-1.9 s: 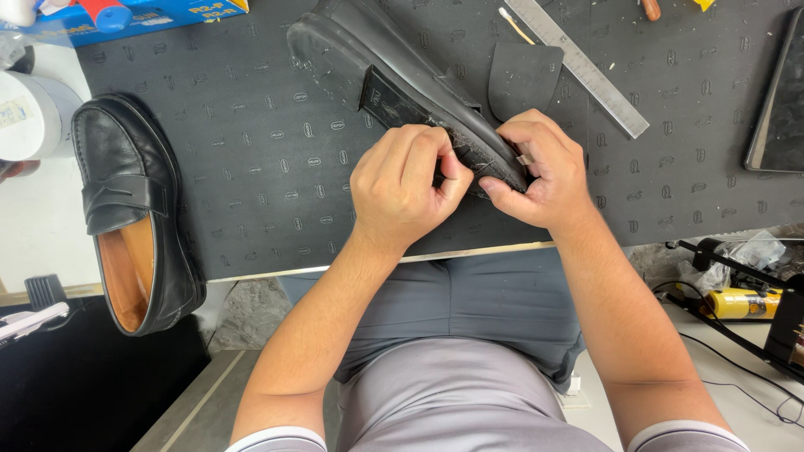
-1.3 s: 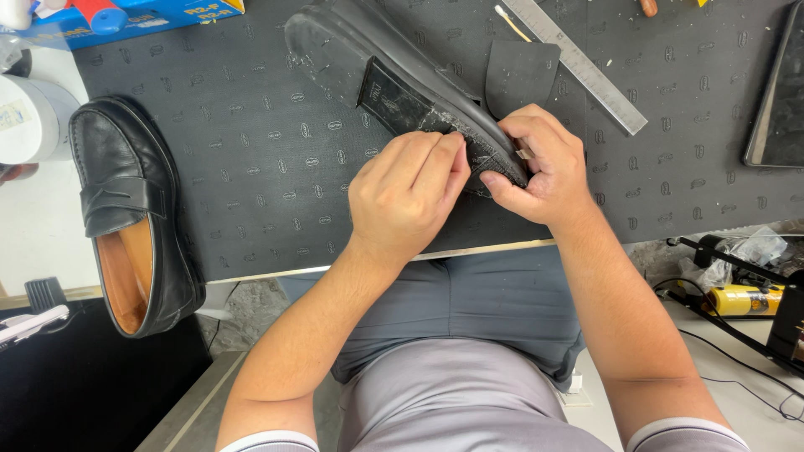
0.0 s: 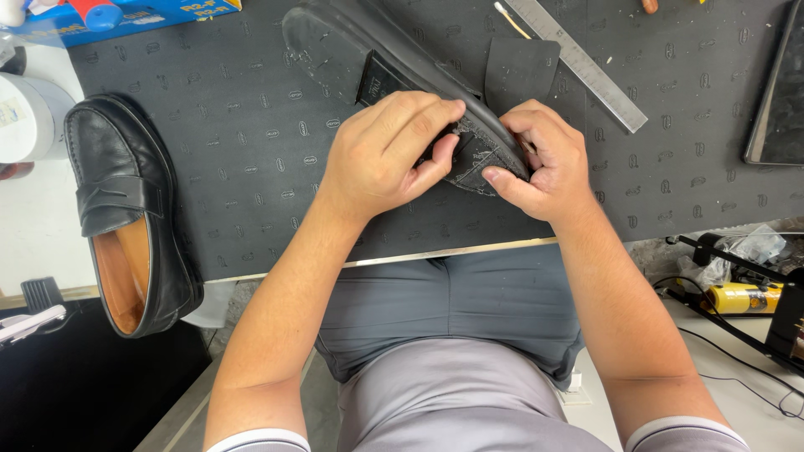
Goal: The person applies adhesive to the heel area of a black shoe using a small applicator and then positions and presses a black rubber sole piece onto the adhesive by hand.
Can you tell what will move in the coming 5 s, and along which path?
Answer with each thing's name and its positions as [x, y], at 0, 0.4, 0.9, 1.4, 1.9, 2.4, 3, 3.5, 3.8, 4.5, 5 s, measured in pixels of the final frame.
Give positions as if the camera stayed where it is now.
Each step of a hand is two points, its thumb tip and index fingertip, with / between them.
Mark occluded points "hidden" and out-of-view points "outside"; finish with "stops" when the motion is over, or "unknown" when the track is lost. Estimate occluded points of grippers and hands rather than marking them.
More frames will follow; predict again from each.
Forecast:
black leather loafer with worn sole: [402, 80] [405, 80] [374, 51] [372, 51] [396, 94] [371, 77] [365, 73] [379, 80] [363, 73] [400, 109] [374, 94]
left hand: [449, 131]/[454, 112] [446, 137]/[462, 122] [462, 111]/[469, 93] [458, 119]/[465, 107] [500, 134]/[492, 121] [517, 111]/[503, 100] [487, 122]/[483, 116] [502, 109]/[492, 106] [494, 105]/[501, 80] [483, 160]/[482, 135] [434, 171]/[430, 167]
right hand: [483, 170]/[500, 132] [486, 167]/[500, 131] [488, 168]/[500, 128] [499, 161]/[499, 126] [538, 161]/[520, 135] [544, 158]/[524, 131] [540, 154]/[521, 136] [538, 157]/[519, 137] [539, 154]/[521, 134] [501, 168]/[492, 137] [455, 178]/[461, 140]

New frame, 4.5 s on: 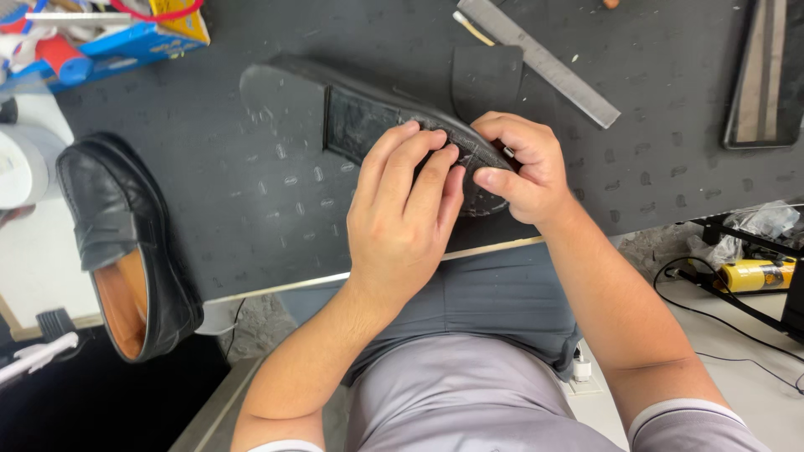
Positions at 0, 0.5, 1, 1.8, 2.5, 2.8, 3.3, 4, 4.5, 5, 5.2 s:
black leather loafer with worn sole: [374, 121] [347, 107] [344, 114] [350, 111] [263, 135] [299, 110] [352, 54] [356, 61] [355, 71] [379, 54] [379, 46]
left hand: [455, 169]/[450, 146] [409, 182]/[403, 179] [423, 192]/[411, 194] [419, 180]/[404, 175] [352, 156]/[355, 169] [387, 144]/[387, 132] [440, 116]/[435, 111] [437, 125]/[436, 126] [449, 128]/[437, 109] [458, 139]/[442, 146] [442, 144]/[435, 137]
right hand: [478, 175]/[470, 143] [434, 187]/[438, 148] [437, 190]/[435, 144] [443, 192]/[435, 144] [392, 175]/[363, 145] [423, 153]/[394, 125] [466, 133]/[440, 99] [477, 132]/[451, 104] [472, 137]/[453, 105] [478, 141]/[459, 107] [477, 137]/[452, 109]

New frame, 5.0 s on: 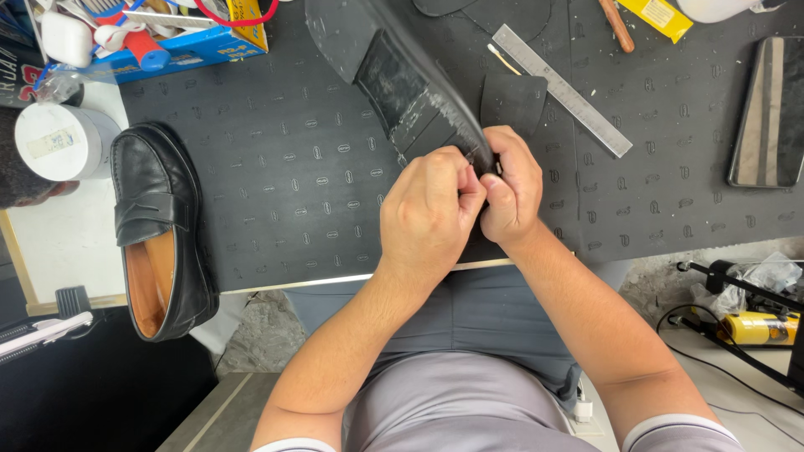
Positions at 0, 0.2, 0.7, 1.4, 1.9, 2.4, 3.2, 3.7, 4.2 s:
black leather loafer with worn sole: [408, 95] [408, 89] [388, 100] [389, 100] [393, 97] [392, 100] [399, 105] [401, 107] [429, 97]
left hand: [472, 171]/[459, 176] [458, 175]/[453, 168] [438, 179]/[432, 164] [436, 169]/[434, 165] [437, 180]/[432, 179] [437, 185]/[432, 187] [404, 184]/[398, 173] [419, 163]/[378, 121] [447, 170]/[433, 130]
right hand: [489, 174]/[474, 144] [488, 171]/[467, 145] [465, 145]/[459, 130] [446, 132]/[459, 131] [451, 130]/[463, 130] [451, 131]/[462, 131] [456, 124]/[463, 129] [461, 126]/[478, 113] [487, 163]/[488, 156]

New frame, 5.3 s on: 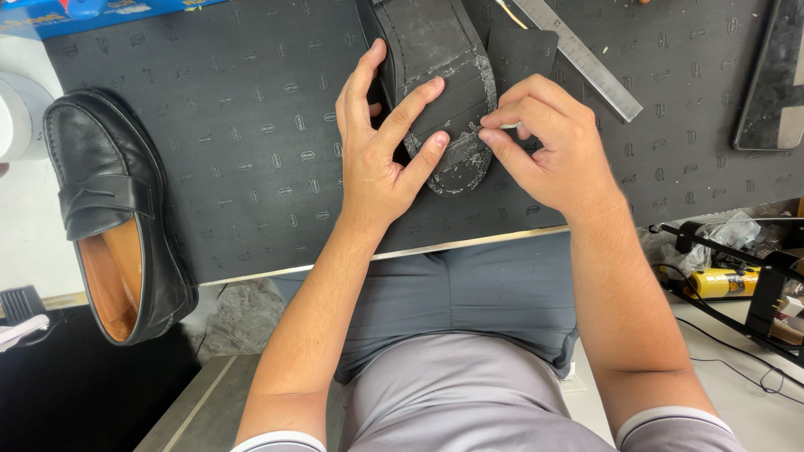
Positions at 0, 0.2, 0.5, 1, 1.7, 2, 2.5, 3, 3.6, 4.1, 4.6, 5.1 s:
black leather loafer with worn sole: [430, 55] [430, 55] [430, 53] [433, 52] [429, 62] [413, 64] [397, 65] stops
small metal blade tool: [506, 126] [505, 125] [503, 129] [513, 137] [509, 140] [507, 141] [504, 143] [508, 142] [510, 137] stops
left hand: [449, 138]/[437, 95] [449, 137]/[438, 94] [464, 125]/[451, 74] [454, 138]/[441, 92] [460, 150]/[468, 129] [448, 156]/[449, 139] [444, 160]/[434, 153] [445, 151]/[438, 138] [442, 161]/[441, 147] [450, 154]/[446, 147] [432, 146]/[430, 153] [436, 158]/[432, 141]
right hand: [482, 133]/[488, 122] [475, 134]/[490, 124] [478, 136]/[491, 130] [490, 145]/[506, 137] [506, 114]/[502, 115] [509, 107]/[497, 124] [472, 158]/[500, 141] [475, 155]/[501, 137] stops

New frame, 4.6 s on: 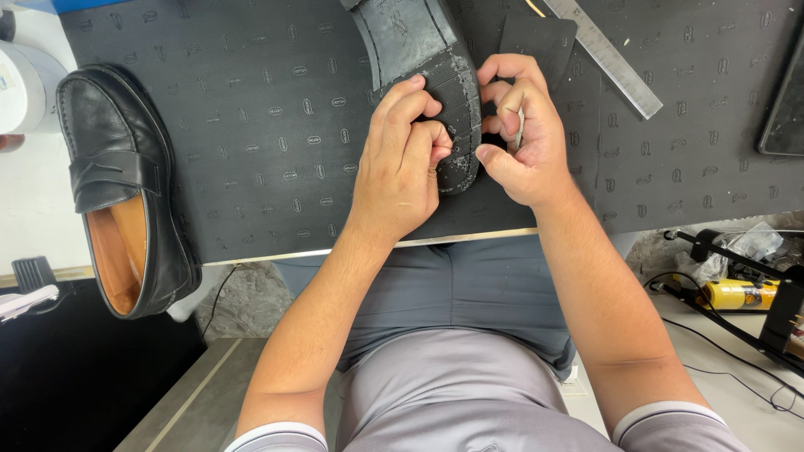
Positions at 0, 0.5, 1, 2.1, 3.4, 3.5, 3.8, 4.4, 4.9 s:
left hand: [440, 136]/[439, 143] [444, 147]/[441, 129] [453, 144]/[457, 134] [455, 162]/[456, 138] [458, 142]/[451, 148] [460, 143]/[453, 151] [457, 142]/[448, 149] [432, 141]/[425, 135] [441, 161]/[432, 149]
right hand: [482, 146]/[511, 126] [484, 145]/[512, 125] [487, 144]/[514, 123] [488, 143]/[515, 122] [489, 144]/[515, 122] [489, 144]/[515, 122] [488, 144]/[516, 122] [490, 146]/[515, 128] [465, 162]/[510, 128]

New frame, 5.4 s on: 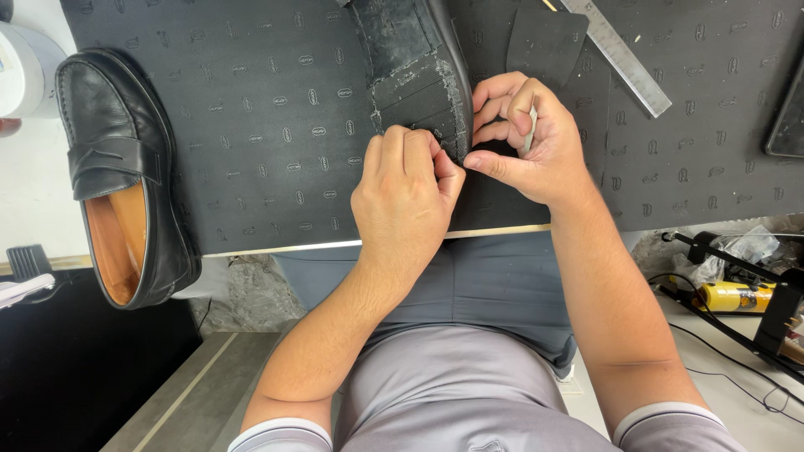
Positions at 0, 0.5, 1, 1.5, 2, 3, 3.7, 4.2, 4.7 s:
black leather loafer with worn sole: [407, 60] [408, 61] [410, 61] [413, 58] [414, 57] [459, 37] [448, 41] stops
small metal blade tool: [530, 129] [531, 130] [532, 133] [536, 131] [533, 126] [525, 144] [503, 129] [507, 128] [496, 128]
left hand: [437, 150]/[429, 155] [433, 157]/[424, 153] [443, 148]/[432, 156] [449, 144]/[438, 156] [438, 156]/[431, 146] [453, 114]/[449, 69] [438, 116]/[438, 81] stops
right hand: [467, 158]/[518, 125] [470, 158]/[520, 127] [468, 160]/[520, 128] [477, 155]/[525, 127] [475, 155]/[523, 125] [541, 138]/[541, 136] [502, 129]/[504, 119] [493, 130]/[500, 122] [473, 136]/[492, 131]

